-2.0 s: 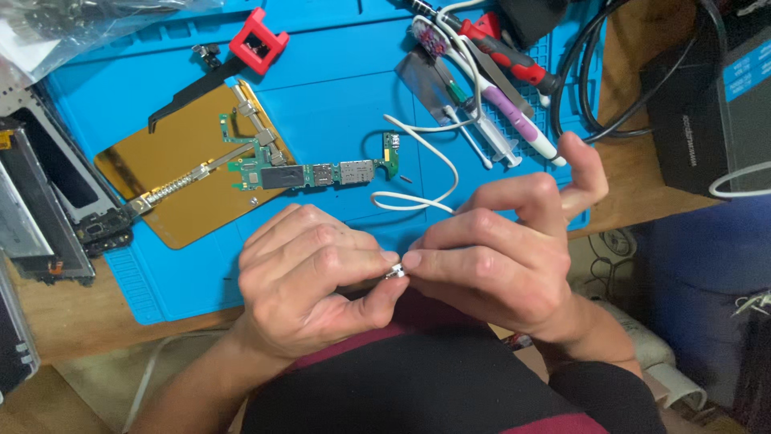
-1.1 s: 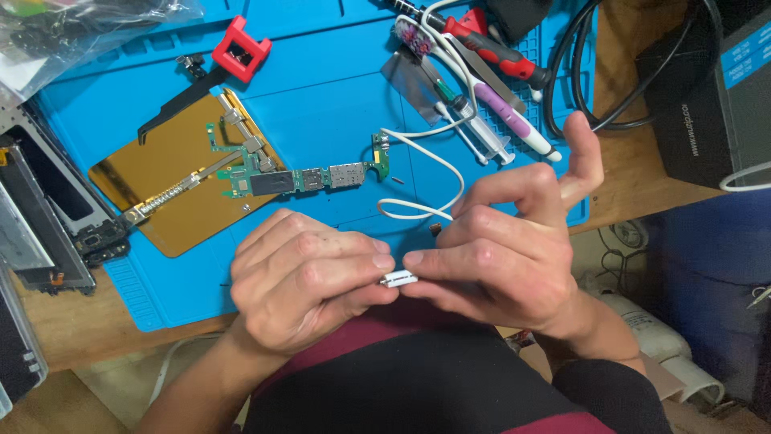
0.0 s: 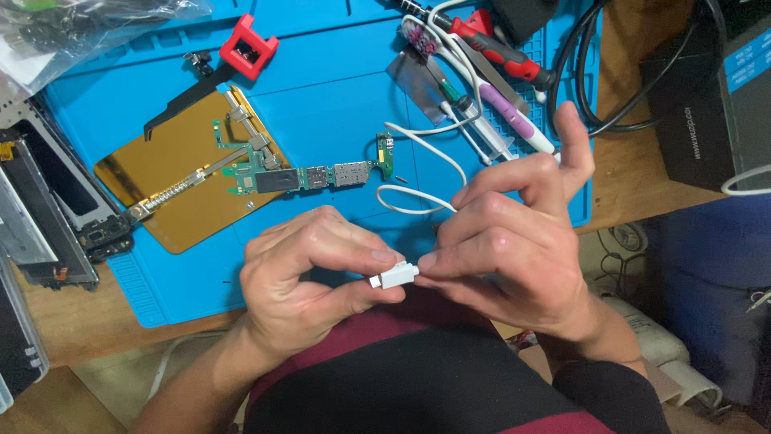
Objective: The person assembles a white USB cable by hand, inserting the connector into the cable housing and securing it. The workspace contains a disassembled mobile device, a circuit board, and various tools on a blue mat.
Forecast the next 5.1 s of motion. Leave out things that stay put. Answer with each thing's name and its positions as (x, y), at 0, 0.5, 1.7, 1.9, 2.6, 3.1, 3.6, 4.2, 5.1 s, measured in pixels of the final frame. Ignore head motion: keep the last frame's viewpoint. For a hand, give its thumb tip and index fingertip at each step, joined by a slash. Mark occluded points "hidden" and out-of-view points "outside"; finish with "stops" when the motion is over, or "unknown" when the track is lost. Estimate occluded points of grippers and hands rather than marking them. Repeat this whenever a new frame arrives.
white USB cable with connector: (396, 276) (397, 274) (407, 294) (405, 294) (414, 298) (407, 282) (402, 274) (404, 262) (410, 289)
left hand: (406, 295)/(383, 265) (408, 298)/(385, 265) (396, 305)/(391, 293) (397, 303)/(387, 295) (413, 298)/(400, 286) (416, 283)/(398, 272) (407, 271)/(391, 264) (401, 270)/(396, 252) (416, 303)/(394, 266)
right hand: (422, 277)/(426, 263) (418, 276)/(408, 253) (416, 295)/(404, 266) (414, 294)/(404, 268) (419, 296)/(405, 268) (446, 243)/(415, 260) (436, 283)/(405, 247) (432, 274)/(443, 273) (427, 286)/(417, 271)

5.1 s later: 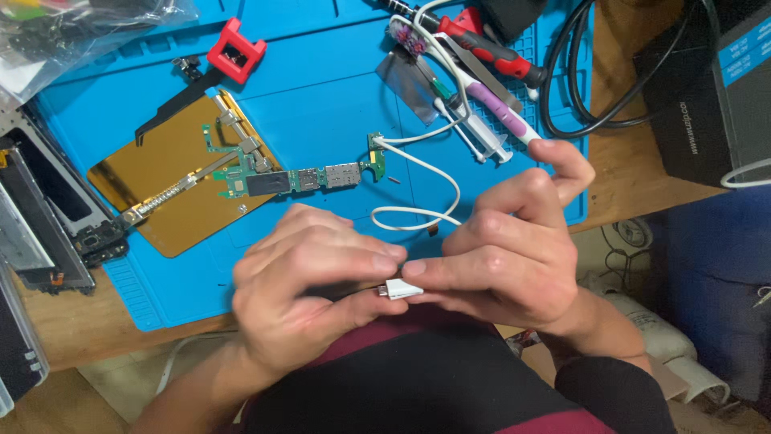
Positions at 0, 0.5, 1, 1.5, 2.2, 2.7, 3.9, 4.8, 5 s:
white USB cable with connector: (401, 289) (404, 307) (411, 310) (412, 317) (427, 312) (414, 300) (403, 269) (423, 246) (419, 264)
green phone circuit board: (302, 180) (302, 180) (302, 180) (302, 180) (302, 180) (302, 180) (302, 180) (313, 285) (319, 308)
left hand: (407, 303)/(385, 266) (405, 315)/(386, 295) (387, 309)/(387, 301) (397, 305)/(398, 294) (402, 311)/(416, 294) (405, 318)/(408, 275) (396, 254)/(387, 265) (318, 262)/(357, 219) (356, 292)/(368, 233)
right hand: (418, 286)/(408, 271) (408, 305)/(394, 281) (421, 315)/(412, 286) (433, 316)/(411, 298) (434, 296)/(419, 287) (425, 301)/(413, 271) (416, 268)/(418, 254) (430, 249)/(433, 227) (423, 271)/(426, 248)

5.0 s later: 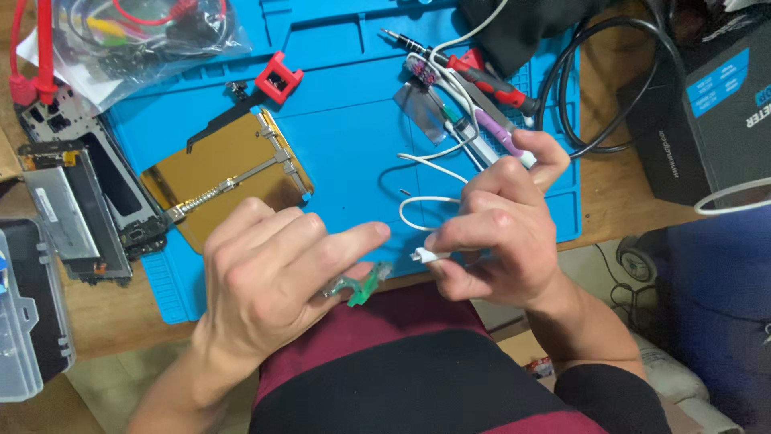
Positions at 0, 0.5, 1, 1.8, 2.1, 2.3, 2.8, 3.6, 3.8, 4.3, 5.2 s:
white USB cable with connector: (426, 254) (427, 259) (441, 268) (415, 270) (413, 270) (413, 272) (411, 267) (403, 265) (400, 262) (404, 262) (421, 252)
green phone circuit board: (340, 286) (390, 277) (384, 270) (331, 255) (351, 243) (394, 256) (391, 254) (387, 246) (384, 242) (394, 237) (355, 209)
left hand: (373, 271)/(383, 225) (388, 251)/(413, 241) (375, 265)/(389, 236) (377, 251)/(378, 255) (388, 254)/(376, 264) (388, 258)/(389, 256) (374, 263)/(390, 259) (375, 262)/(384, 258) (376, 259)/(383, 259) (393, 252)/(394, 259) (389, 231)/(389, 225)
right hand: (430, 259)/(432, 241) (437, 262)/(435, 248) (443, 267)/(448, 254) (432, 262)/(421, 262) (430, 268)/(417, 261) (432, 268)/(418, 267) (437, 253)/(422, 264) (413, 255)/(414, 266) (411, 252)/(414, 265) (418, 266)/(418, 264) (430, 253)/(434, 253)

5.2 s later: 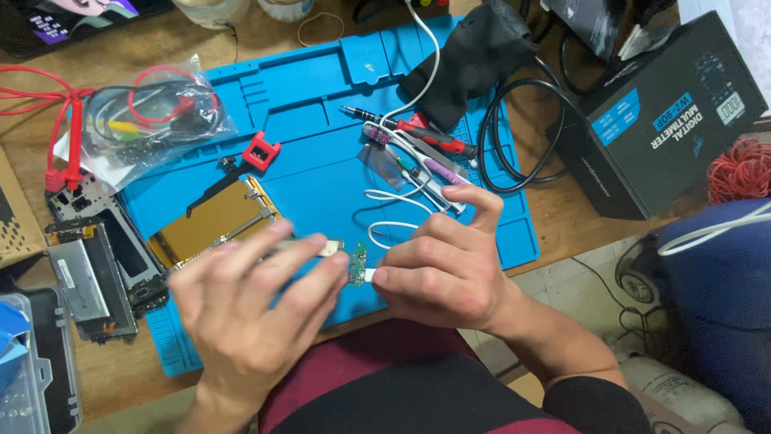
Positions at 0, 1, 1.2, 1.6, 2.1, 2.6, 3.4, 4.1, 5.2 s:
white USB cable with connector: (369, 276) (332, 275) (329, 274) (341, 271) (344, 272) (351, 281) (358, 274) (366, 262) (364, 272)
green phone circuit board: (313, 246) (295, 182) (309, 181) (338, 178) (340, 179) (310, 194) (251, 266) (269, 268) (307, 258)
left hand: (343, 262)/(341, 256) (308, 251)/(303, 192) (304, 241)/(311, 198) (319, 241)/(324, 197) (322, 243)/(326, 200) (320, 249)/(305, 183) (327, 261)/(314, 250) (360, 287)/(359, 221) (335, 273)/(327, 264)
right hand: (376, 276)/(379, 276) (325, 303)/(337, 286) (341, 288)/(327, 288) (343, 298)/(341, 286) (346, 293)/(346, 286) (359, 315)/(360, 296) (356, 268)/(357, 262) (369, 255)/(365, 249) (359, 273)/(365, 266)

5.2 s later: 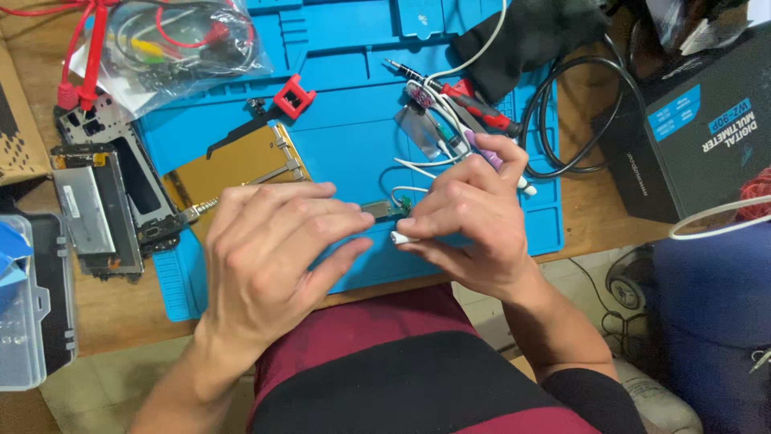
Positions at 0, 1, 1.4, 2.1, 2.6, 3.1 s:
white USB cable with connector: (401, 237) (379, 243) (379, 250) (380, 262) (372, 265) (388, 298)
left hand: (372, 234)/(365, 224) (377, 253)/(369, 237) (380, 253)/(371, 241) (384, 266)/(378, 250) (380, 272)/(370, 254) (397, 302)/(385, 286)
right hand: (396, 238)/(403, 231) (396, 237)/(402, 232) (392, 247)/(404, 246) (385, 259)/(398, 250) (386, 258)/(392, 259) (425, 302)/(424, 263)

